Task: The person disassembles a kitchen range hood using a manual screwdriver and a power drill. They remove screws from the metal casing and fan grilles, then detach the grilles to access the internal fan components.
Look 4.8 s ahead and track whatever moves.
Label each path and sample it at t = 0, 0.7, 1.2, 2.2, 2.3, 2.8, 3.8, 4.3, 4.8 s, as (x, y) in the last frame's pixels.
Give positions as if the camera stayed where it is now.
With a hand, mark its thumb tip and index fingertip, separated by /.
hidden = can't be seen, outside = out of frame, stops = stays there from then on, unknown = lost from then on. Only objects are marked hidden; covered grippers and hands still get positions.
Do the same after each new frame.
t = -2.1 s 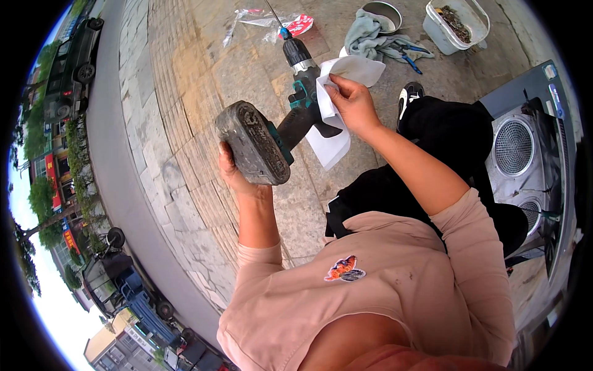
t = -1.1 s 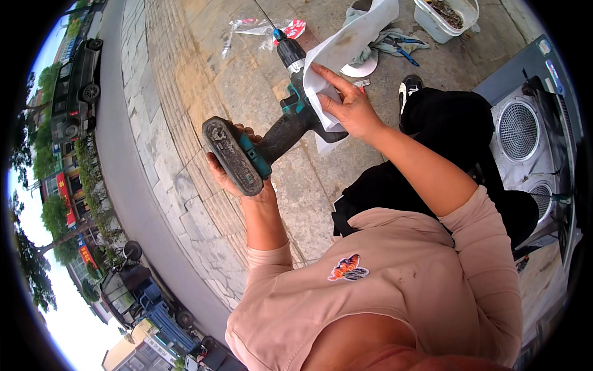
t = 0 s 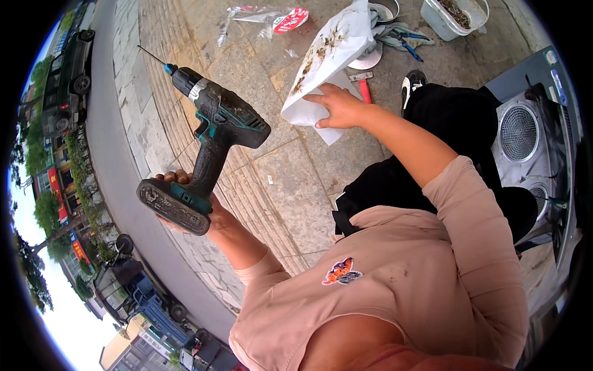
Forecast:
teal and black cordless drill: (219, 128) (339, 60) (562, 217) (555, 180) (556, 174) (555, 166) (555, 163) (554, 158) (549, 154)
left hand: (160, 216)/(158, 179) (208, 145)/(232, 88) (524, 207)/(532, 183) (547, 187)/(544, 179) (544, 198)/(545, 189) (543, 186)/(545, 179) (542, 185)/(543, 179) (541, 184)/(543, 178) (540, 180)/(542, 174)
right hand: (321, 114)/(310, 96) (408, 119)/(384, 121) (560, 223)/(561, 198) (549, 179)/(549, 182) (551, 171)/(550, 176) (550, 163)/(548, 168) (549, 160)/(549, 166) (549, 161)/(549, 165) (544, 159)/(543, 163)

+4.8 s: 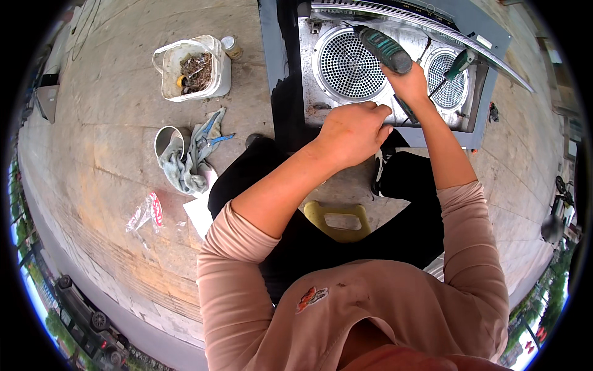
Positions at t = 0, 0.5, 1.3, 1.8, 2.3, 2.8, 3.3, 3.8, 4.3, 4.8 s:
teal and black cordless drill: (385, 51) (443, 109) (433, 104) (429, 98) (429, 93) (433, 76) (441, 79) (451, 104) (440, 129) (434, 128)
left hand: (387, 129)/(386, 114) (348, 38)/(339, 34) (346, 29)/(344, 29) (396, 58)/(400, 63) (398, 55)/(404, 55) (386, 53)/(392, 54) (378, 53)/(381, 52) (388, 47)/(387, 42) (386, 79)/(390, 78) (401, 90)/(399, 93)
right hand: (385, 66)/(393, 66) (430, 118)/(430, 124) (422, 112)/(425, 108) (417, 107)/(419, 105) (416, 102)/(419, 102) (426, 87)/(430, 85) (432, 91)/(436, 89) (437, 117)/(440, 114) (429, 141)/(432, 137) (424, 139)/(426, 136)

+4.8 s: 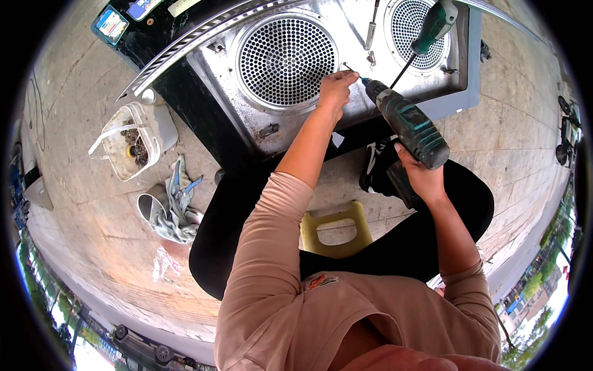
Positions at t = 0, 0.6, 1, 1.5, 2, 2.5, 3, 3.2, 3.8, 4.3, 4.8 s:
teal and black cordless drill: (410, 126) (410, 125) (408, 121) (421, 126) (430, 135) (384, 165) (377, 164) (378, 164) (376, 162) (393, 165) (356, 165)
left hand: (357, 74)/(356, 77) (359, 73)/(356, 77) (333, 71)/(330, 70) (346, 68)/(342, 59) (317, 65)/(318, 66) (328, 117)/(330, 122) (333, 116)/(331, 120) (333, 115)/(331, 120) (311, 115)/(308, 108) (317, 107)/(316, 102) (272, 119)/(283, 118)
right hand: (399, 147)/(402, 139) (397, 146)/(401, 140) (399, 142)/(403, 137) (408, 150)/(412, 142) (414, 160)/(415, 155) (375, 187)/(379, 180) (370, 185)/(375, 181) (370, 184)/(374, 179) (371, 184)/(376, 176) (385, 187)/(389, 179) (353, 190)/(356, 181)

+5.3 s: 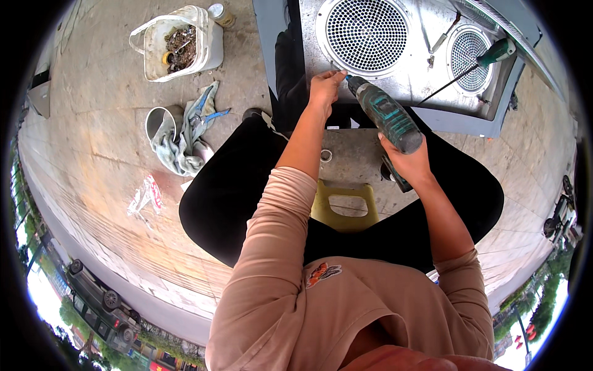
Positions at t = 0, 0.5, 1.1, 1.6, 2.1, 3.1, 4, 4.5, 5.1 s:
teal and black cordless drill: (387, 116) (386, 114) (386, 115) (409, 109) (400, 53) (388, 42) (437, 65) (488, 95) (495, 102)
round perforated metal fan grille: (366, 34) (366, 34) (366, 34) (366, 34) (366, 34) (366, 34) (366, 34) (366, 34) (381, 55)
left hand: (346, 72)/(341, 78) (342, 70)/(344, 76) (334, 70)/(326, 64) (337, 59)/(330, 59) (331, 26)/(340, 25) (318, 29)/(335, 30) (320, 19)/(338, 20) (316, 24)/(317, 23) (341, 29)/(324, 29)
right hand: (382, 138)/(386, 131) (383, 135)/(387, 125) (386, 136)/(389, 123) (402, 132)/(406, 125) (394, 77)/(398, 67) (388, 65)/(392, 57) (426, 90)/(431, 87) (473, 118)/(474, 118) (475, 125)/(476, 121)

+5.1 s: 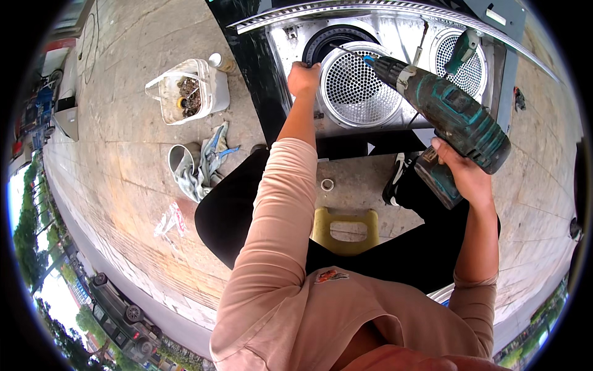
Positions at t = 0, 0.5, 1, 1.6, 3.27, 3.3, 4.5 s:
teal and black cordless drill: (454, 113) (456, 114) (443, 136) (329, 212) (345, 176) stops
round perforated metal fan grille: (360, 84) (362, 88) (203, 139) (217, 137) (248, 124) stops
left hand: (319, 66)/(305, 68) (333, 74)/(321, 76) (155, 146)/(153, 153) (191, 143)/(188, 142) (299, 61)/(295, 54) (298, 59)/(295, 53) (304, 55)/(287, 40)
right hand: (435, 143)/(439, 138) (437, 139)/(442, 131) (416, 169)/(422, 157) (341, 220)/(329, 199) (327, 33)/(311, 39) (325, 32)/(308, 39) (317, 33)/(306, 36)

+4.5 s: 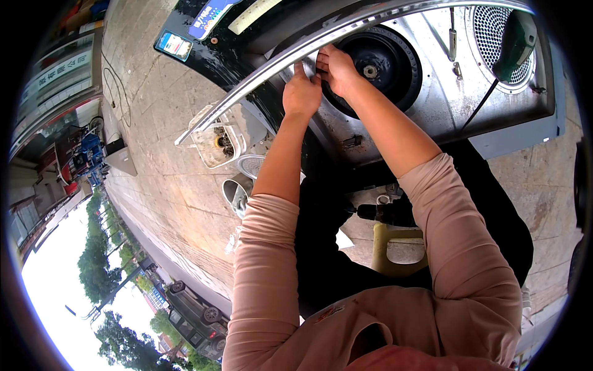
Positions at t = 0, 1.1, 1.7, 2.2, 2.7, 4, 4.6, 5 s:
teal and black cordless drill: (391, 212) (391, 212) (391, 212) (391, 212) (391, 212) (401, 214) (391, 215) (393, 271)
round perforated metal fan grille: (254, 167) (254, 167) (254, 167) (254, 167) hidden (270, 177) (273, 182) (231, 210)
left hand: (318, 77)/(294, 63) (324, 74)/(293, 62) (320, 73)/(292, 60) (315, 88)/(294, 76) (307, 80)/(290, 68) (263, 173)/(257, 161) (254, 173)/(255, 173) (208, 230)/(205, 230)
right hand: (323, 44)/(312, 50) (333, 42)/(319, 46) (319, 47)/(312, 54) (352, 59)/(336, 62) (361, 61)/(343, 67) (431, 207)/(412, 186) (410, 211)/(386, 198) (416, 261)/(403, 239)

